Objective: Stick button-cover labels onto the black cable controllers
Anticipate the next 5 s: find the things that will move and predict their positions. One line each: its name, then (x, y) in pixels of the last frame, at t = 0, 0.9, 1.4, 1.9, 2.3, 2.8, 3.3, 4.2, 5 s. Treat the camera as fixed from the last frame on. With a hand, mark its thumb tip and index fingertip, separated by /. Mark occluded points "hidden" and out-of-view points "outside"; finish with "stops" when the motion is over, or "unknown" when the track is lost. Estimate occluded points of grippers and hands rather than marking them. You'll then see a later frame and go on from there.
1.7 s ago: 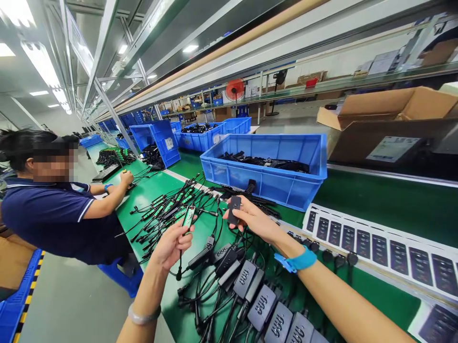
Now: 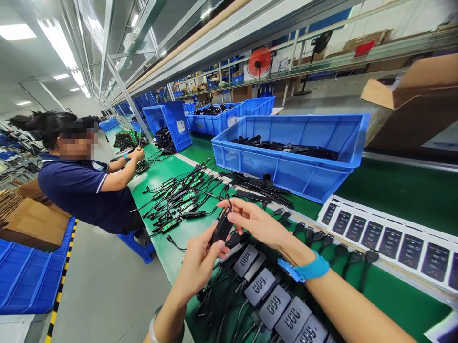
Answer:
black cable controller with green board: (221, 232) (239, 276) hidden hidden hidden hidden hidden hidden hidden
black button cover: (223, 230) (242, 274) hidden hidden hidden hidden hidden hidden hidden
black cable controller with green board: hidden (196, 212) (193, 214) (208, 213) (226, 226) (226, 222) (226, 225) hidden hidden
black button cover: hidden hidden (262, 195) (241, 204) (228, 225) (227, 221) (225, 224) hidden hidden
black button cover: hidden hidden hidden hidden hidden hidden hidden (284, 193) (249, 201)
left hand: (226, 239)/(230, 229) (245, 291)/(251, 281) (188, 216)/(190, 213) (213, 224)/(214, 215) (240, 248)/(236, 223) (229, 234)/(231, 220) (227, 238)/(230, 235) (197, 231)/(195, 224) (180, 246)/(177, 247)
right hand: (224, 216)/(226, 215) (266, 202)/(272, 206) (269, 197)/(265, 201) (250, 193)/(249, 189) (235, 211)/(237, 212) (235, 208)/(234, 203) (234, 200)/(237, 221) (285, 195)/(282, 192) (251, 195)/(252, 187)

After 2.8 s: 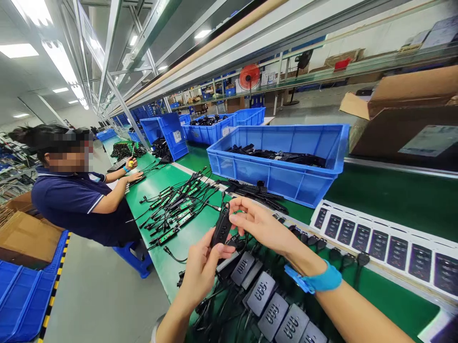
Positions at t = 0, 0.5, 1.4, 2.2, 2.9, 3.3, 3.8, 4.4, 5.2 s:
black cable controller with green board: hidden hidden hidden (172, 253) (219, 241) (220, 244) (225, 248) (234, 263) (230, 268)
black button cover: hidden hidden (277, 200) (242, 209) (221, 240) (221, 243) (225, 247) (234, 262) (230, 267)
left hand: (224, 242)/(226, 228) (222, 247)/(226, 243) (194, 241)/(192, 234) (177, 257)/(174, 258) (232, 263)/(229, 238) (225, 254)/(229, 242) (233, 265)/(237, 255) (237, 278)/(234, 253) unknown
right hand: (228, 216)/(228, 212) (227, 209)/(232, 229) (277, 202)/(275, 199) (243, 203)/(245, 195) (222, 228)/(225, 225) (219, 229)/(219, 226) (231, 209)/(229, 208) (257, 195)/(259, 197) (273, 201)/(274, 203)

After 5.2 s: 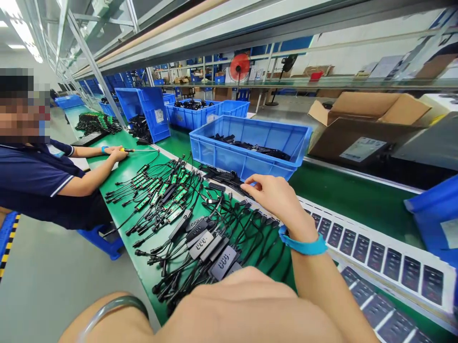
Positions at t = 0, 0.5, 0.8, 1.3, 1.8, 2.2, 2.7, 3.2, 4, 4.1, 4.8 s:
black cable controller with green board: hidden hidden hidden (175, 212) (174, 206) (188, 214) (192, 219) (194, 221) hidden hidden hidden
black button cover: hidden hidden hidden (252, 184) (225, 189) (205, 205) (195, 219) (196, 220) hidden hidden hidden
black cable controller with green board: hidden hidden hidden hidden hidden hidden hidden hidden (177, 196) (177, 196) (189, 206)
black button cover: hidden hidden hidden hidden hidden hidden hidden hidden (237, 187) (236, 186) (206, 194)
right hand: (244, 186)/(245, 188) (249, 182)/(249, 184) (249, 190)/(249, 191) (254, 188)/(249, 185) (226, 181)/(223, 176) (206, 194)/(209, 192) (195, 209)/(198, 204) (195, 204)/(193, 210) (241, 191)/(238, 191) (241, 187)/(237, 188) (214, 189)/(218, 185)

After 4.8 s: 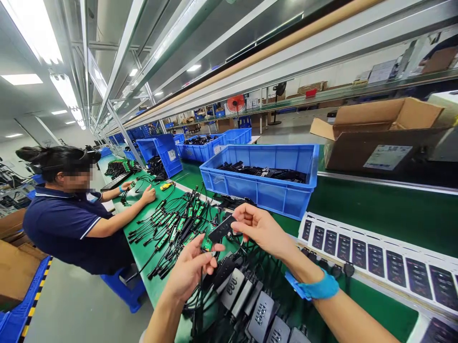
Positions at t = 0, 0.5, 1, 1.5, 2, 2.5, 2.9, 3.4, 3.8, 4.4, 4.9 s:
black cable controller with green board: (208, 243) (217, 244) (217, 247) (214, 262) (219, 275) (219, 275) (219, 275) (219, 275) (219, 275) hidden hidden
black button cover: (223, 230) (219, 243) (219, 246) (214, 261) (219, 274) (219, 274) (219, 274) (219, 274) (219, 274) hidden hidden
black cable controller with green board: hidden hidden hidden hidden (197, 239) (193, 239) (192, 240) (182, 228) (208, 240) (214, 247) (223, 266)
black button cover: hidden hidden hidden hidden hidden hidden (269, 217) (243, 201) (219, 244) (216, 246) (223, 265)
left hand: (215, 250)/(213, 238) (228, 261)/(227, 243) (224, 259)/(226, 259) (209, 268)/(212, 255) (197, 246)/(197, 238) (189, 241)/(188, 245) (190, 246)/(190, 248) (190, 235)/(188, 229) (220, 261)/(218, 243) (218, 257)/(221, 249) (217, 271)/(218, 250)
right hand: (229, 224)/(233, 219) (220, 234)/(221, 225) (218, 231)/(221, 241) (250, 200)/(246, 199) (268, 219)/(263, 212) (269, 218)/(267, 220) (271, 217)/(271, 220) (255, 200)/(247, 196) (221, 229)/(222, 228) (217, 230)/(216, 240) (256, 216)/(253, 219)

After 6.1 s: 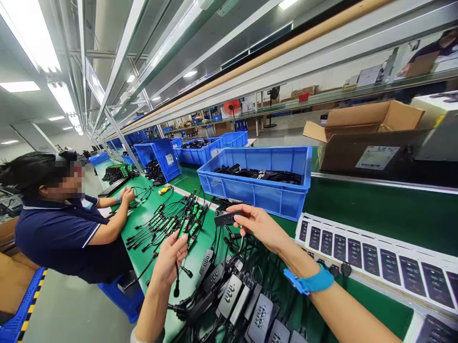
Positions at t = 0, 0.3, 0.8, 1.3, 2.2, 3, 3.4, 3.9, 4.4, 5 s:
black cable controller with green board: (181, 234) (199, 239) (203, 245) (208, 248) (206, 275) (198, 262) (198, 262) hidden hidden hidden
black button cover: (225, 219) (228, 218) (213, 244) (215, 248) (210, 276) (216, 259) (216, 259) hidden hidden hidden
black cable controller with green board: hidden hidden hidden hidden hidden hidden (178, 239) (205, 242) stops
black button cover: hidden hidden hidden hidden hidden (231, 221) (225, 212) (209, 242) stops
left hand: (188, 233)/(185, 232) (211, 252)/(206, 237) (224, 265)/(221, 242) (213, 259)/(219, 250) (199, 291)/(206, 284) (214, 260)/(209, 242) (188, 237)/(184, 243) (216, 260)/(216, 242) (215, 253)/(217, 241) (216, 256)/(213, 238)
right hand: (230, 217)/(227, 213) (225, 227)/(228, 220) (212, 248)/(215, 233) (214, 236)/(213, 240) (246, 213)/(244, 203) (237, 220)/(236, 219) (229, 207)/(228, 204) (210, 228)/(215, 228) (207, 229)/(211, 227) (208, 229)/(204, 227)

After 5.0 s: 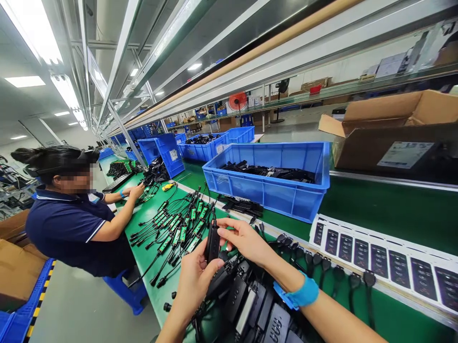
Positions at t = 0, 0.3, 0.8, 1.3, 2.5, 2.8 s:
black cable controller with green board: (213, 244) (213, 246) (212, 245) (212, 245) (217, 254) (217, 253)
black button cover: (214, 243) (213, 245) (214, 244) (213, 244) (217, 254) (217, 252)
left hand: (224, 260)/(220, 239) (223, 260)/(221, 242) (223, 259)/(221, 243) (221, 257)/(220, 242) (212, 258)/(210, 242) (190, 249)/(189, 247)
right hand: (215, 231)/(211, 227) (216, 230)/(212, 225) (217, 231)/(219, 233) (216, 231)/(219, 229) (240, 205)/(239, 203) (246, 203)/(248, 209)

